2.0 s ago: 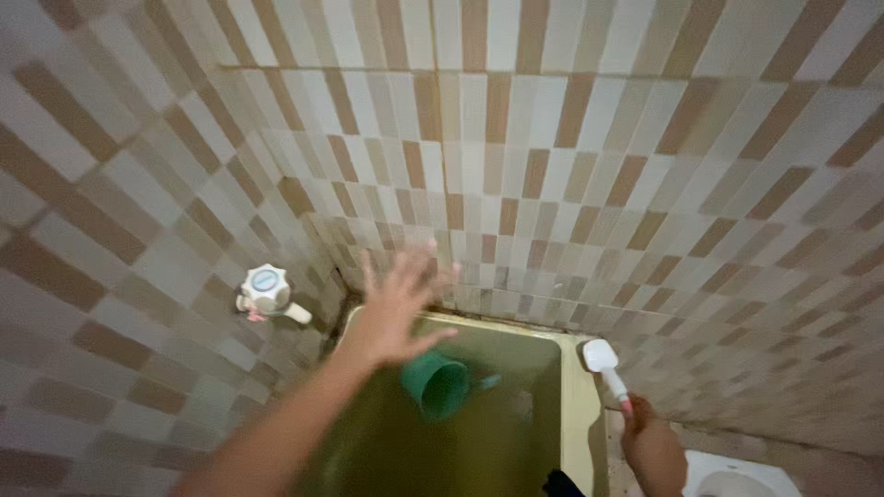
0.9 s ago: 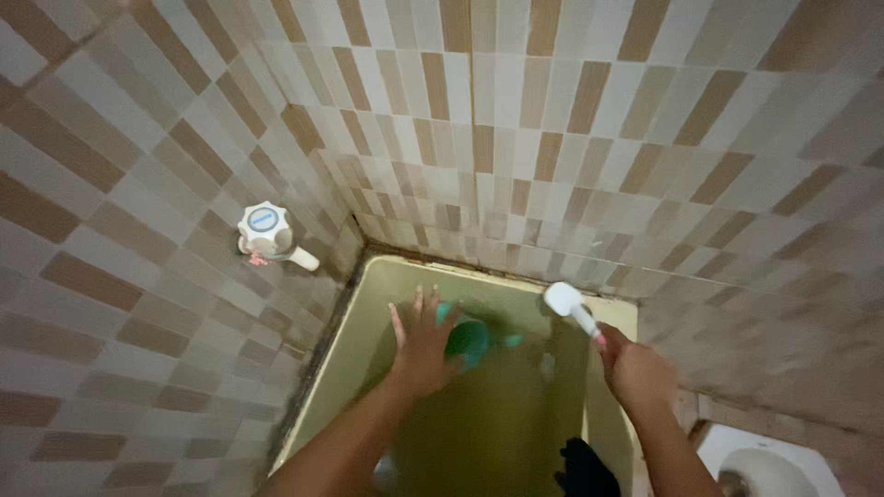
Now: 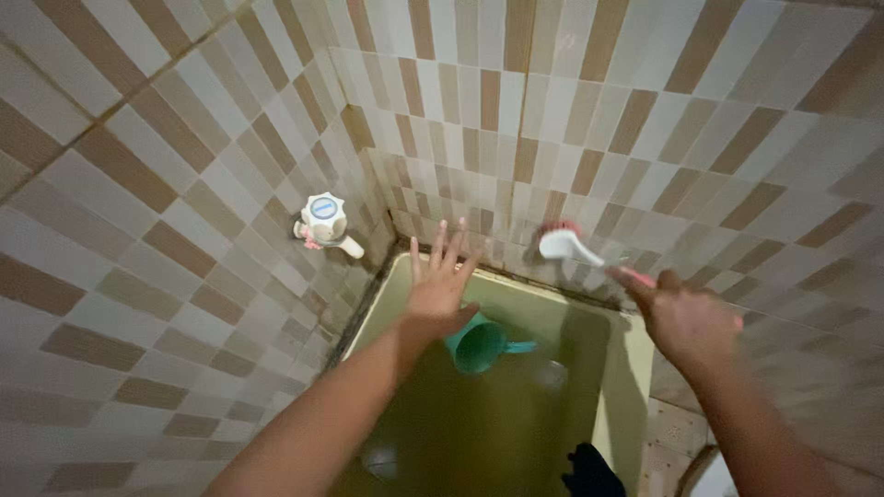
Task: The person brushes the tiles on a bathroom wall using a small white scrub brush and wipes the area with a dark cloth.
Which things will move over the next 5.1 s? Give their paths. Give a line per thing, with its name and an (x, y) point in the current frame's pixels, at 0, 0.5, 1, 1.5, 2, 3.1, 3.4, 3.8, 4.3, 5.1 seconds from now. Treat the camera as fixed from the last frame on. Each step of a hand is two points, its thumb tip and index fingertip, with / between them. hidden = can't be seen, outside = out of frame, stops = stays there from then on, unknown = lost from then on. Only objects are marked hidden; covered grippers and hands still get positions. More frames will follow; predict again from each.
white scrub brush with pink handle: (591, 258) (600, 231) (622, 164) (611, 154) (647, 111) (595, 173) (561, 179) (542, 152) (520, 182) (553, 149)
left hand: (475, 313)/(487, 245) (453, 301)/(459, 224) (447, 276)/(447, 187) (454, 256)/(449, 159) (443, 237)/(444, 138) (457, 205)/(445, 134) (472, 207)/(451, 132) (475, 208)/(453, 134) (474, 217)/(452, 131) (475, 213)/(450, 126)
right hand: (642, 299)/(613, 269) (633, 293)/(607, 270) (649, 238)/(644, 211) (661, 210)/(654, 191) (676, 183)/(683, 180) (632, 232)/(625, 207) (593, 231)/(590, 211) (566, 215)/(561, 190) (555, 203)/(550, 188) (576, 205)/(572, 183)

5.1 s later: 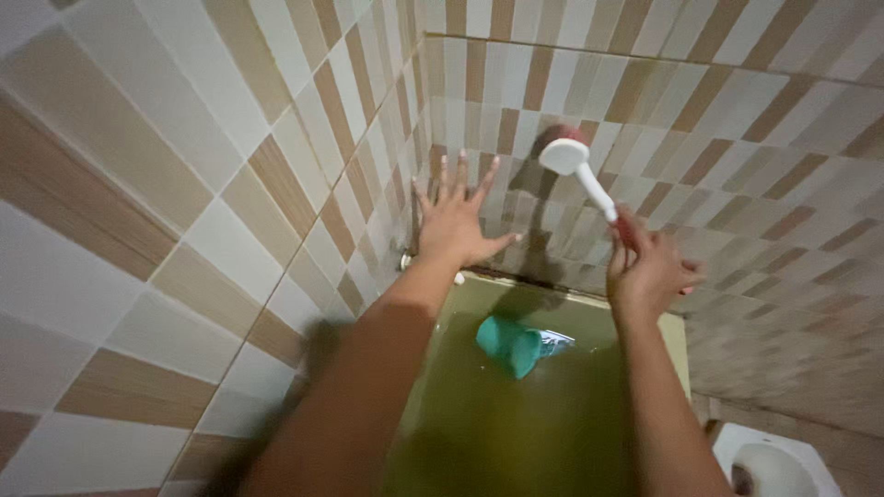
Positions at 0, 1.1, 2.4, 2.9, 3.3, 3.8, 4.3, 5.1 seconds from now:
white scrub brush with pink handle: (591, 184) (550, 201) (616, 175) (616, 227) (638, 171) (548, 195) (585, 180) (693, 195)
left hand: (518, 242)/(497, 159) (522, 254)/(505, 163) (521, 257)/(506, 168) (520, 259)/(506, 172) (521, 260)/(504, 168) (525, 256)/(503, 164) (521, 256)/(501, 169) (517, 252)/(500, 163)
right hand: (612, 237)/(610, 216) (586, 230)/(582, 209) (631, 246)/(624, 218) (658, 275)/(655, 251) (655, 241)/(653, 219) (586, 223)/(579, 204) (608, 241)/(606, 211) (688, 256)/(700, 232)

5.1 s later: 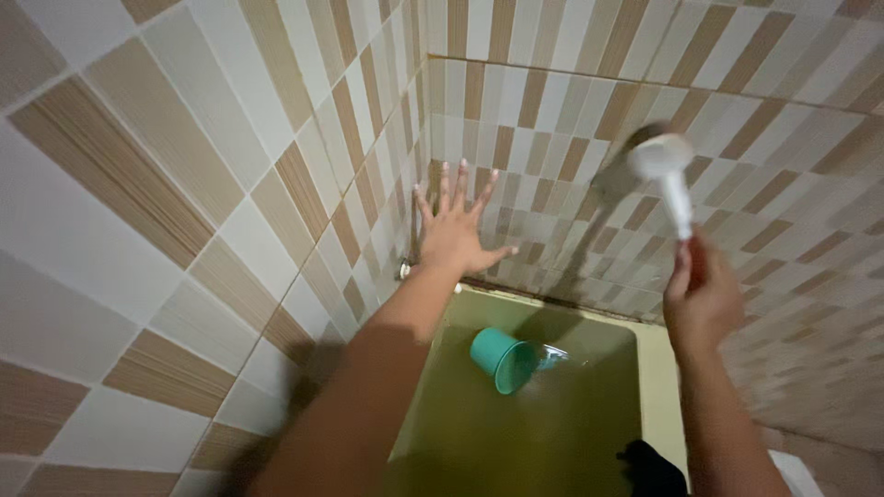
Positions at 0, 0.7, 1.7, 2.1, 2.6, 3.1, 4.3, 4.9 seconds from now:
white scrub brush with pink handle: (674, 193) (629, 165) (623, 204) (667, 196) (613, 195) (591, 179) (683, 270) (589, 346)
left hand: (514, 254)/(494, 171) (518, 260)/(494, 176) (511, 255)/(493, 169) (506, 254)/(497, 168) (507, 258)/(501, 172) (519, 254)/(504, 169) (515, 251)/(505, 163) (441, 345)/(433, 303)
right hand: (674, 250)/(683, 227) (631, 227)/(637, 200) (671, 247)/(668, 231) (691, 254)/(690, 237) (642, 245)/(648, 219) (616, 232)/(610, 213) (707, 322)/(709, 307) (605, 374)/(604, 366)

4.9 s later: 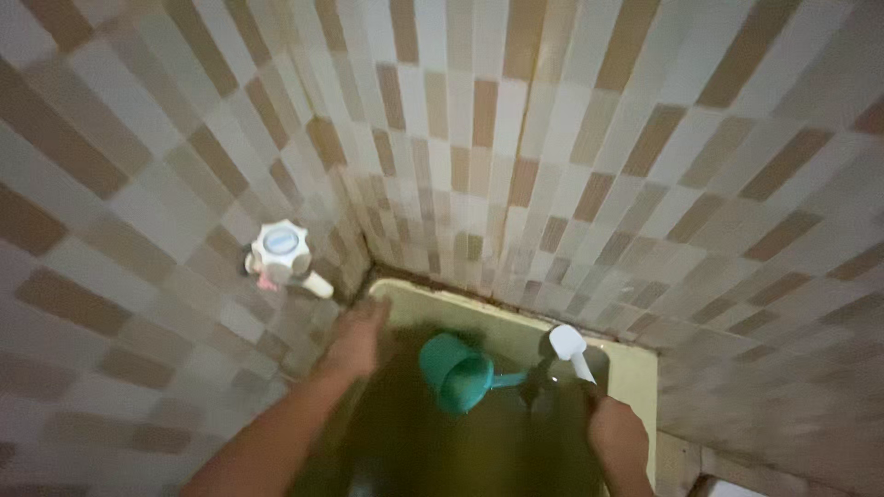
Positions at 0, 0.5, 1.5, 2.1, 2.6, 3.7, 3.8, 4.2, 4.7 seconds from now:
white scrub brush with pink handle: (577, 360) (514, 345) (564, 375) (504, 350) (470, 330) (481, 327) (531, 340) (586, 360) (676, 403)
left hand: (389, 341)/(386, 294) (361, 338)/(362, 310) (372, 357)/(367, 338) (377, 359)/(373, 338) (385, 315)/(373, 296) (394, 334)/(387, 307) (396, 333)/(389, 305) (416, 320)/(407, 291) (549, 400)/(564, 352)
right hand: (591, 397)/(595, 386) (526, 375)/(525, 408) (574, 412)/(579, 427) (512, 385)/(507, 409) (492, 362)/(495, 340) (507, 352)/(512, 334) (558, 361)/(576, 361) (619, 400)/(611, 369) (696, 453)/(701, 428)

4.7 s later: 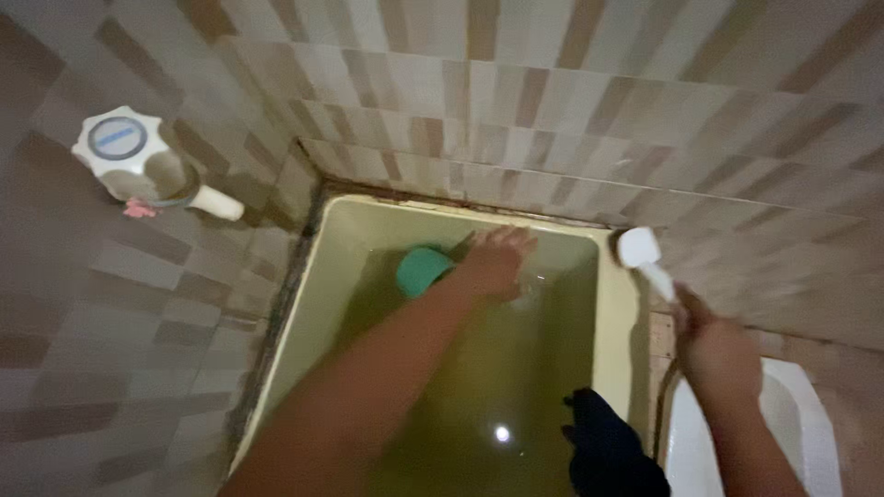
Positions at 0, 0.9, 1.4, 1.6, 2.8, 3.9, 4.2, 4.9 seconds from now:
white scrub brush with pink handle: (655, 273) (651, 262) (595, 252) (650, 253) (455, 225) (404, 232) (401, 231) (419, 225)
left hand: (522, 294)/(534, 241) (604, 371)/(628, 316) (597, 353)/(605, 305) (453, 268)/(451, 232) (338, 275)/(327, 239) (348, 285)/(336, 240) (350, 285)/(337, 240) (357, 278)/(340, 230)
right hand: (677, 319)/(680, 294) (671, 290)/(668, 269) (631, 288)/(622, 261) (670, 287)/(666, 262) (486, 241)/(495, 240) (422, 250)/(432, 235) (422, 252)/(421, 229) (441, 248)/(460, 250)

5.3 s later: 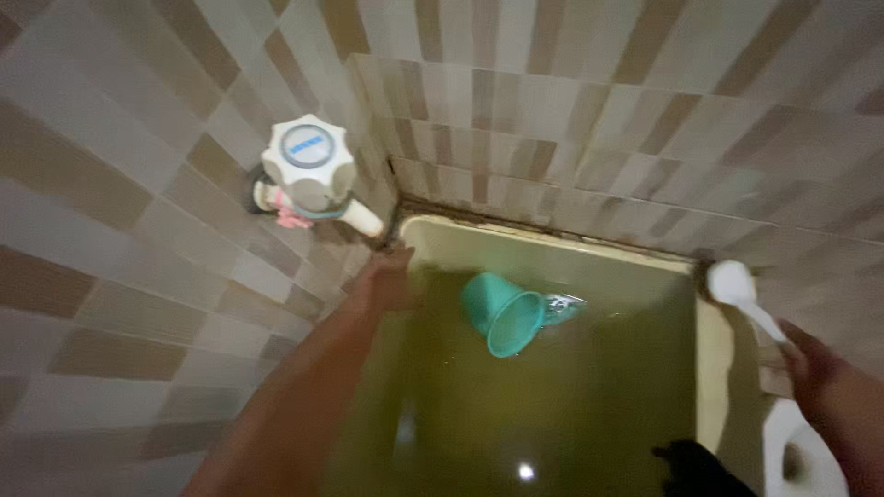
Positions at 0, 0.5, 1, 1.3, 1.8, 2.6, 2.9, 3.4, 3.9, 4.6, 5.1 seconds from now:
white scrub brush with pink handle: (756, 312) (792, 323) (765, 340) (798, 333) (795, 351) (752, 365) (770, 352) (791, 320) (730, 361) (739, 431) outside
dark cloth: (702, 472) (702, 472) (702, 472) (702, 472) (702, 472) (718, 448) (691, 335) (667, 322) (620, 364) outside outside
left hand: (426, 296)/(408, 241) (607, 343)/(603, 269) (706, 420)/(695, 325) (704, 426)/(680, 321) (722, 426)/(692, 339) (694, 434)/(693, 393) (686, 331)/(672, 294) (674, 296)/(640, 269) (603, 348)/(602, 296) (548, 486)/(558, 440) outside
right hand: (781, 340)/(780, 317) (825, 364)/(821, 338) (802, 380)/(795, 356) (833, 384)/(824, 355) (839, 393)/(826, 368) (815, 399)/(792, 358) (830, 389)/(804, 351) (841, 362)/(823, 335) (787, 393)/(766, 357) (766, 474)/(754, 442) outside

